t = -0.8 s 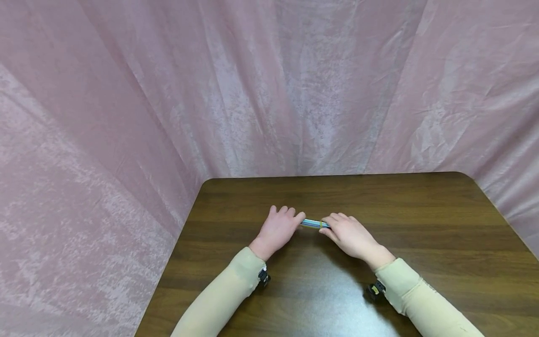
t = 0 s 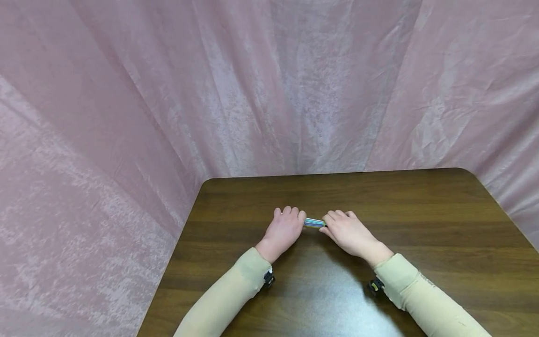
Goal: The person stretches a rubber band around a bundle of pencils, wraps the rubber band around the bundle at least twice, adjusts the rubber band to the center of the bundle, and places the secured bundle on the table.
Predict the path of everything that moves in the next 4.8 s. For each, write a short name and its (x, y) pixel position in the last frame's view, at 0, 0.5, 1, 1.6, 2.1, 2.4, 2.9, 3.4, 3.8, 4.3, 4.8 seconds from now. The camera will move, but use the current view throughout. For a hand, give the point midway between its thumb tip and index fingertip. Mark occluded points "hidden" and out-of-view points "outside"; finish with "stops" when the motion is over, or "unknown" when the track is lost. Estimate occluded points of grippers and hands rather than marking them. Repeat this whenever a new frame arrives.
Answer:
left hand: (297, 221) (300, 226) (304, 229) (304, 230) (306, 228) (305, 227) (306, 227) (305, 227) (304, 228) (305, 227) (302, 223)

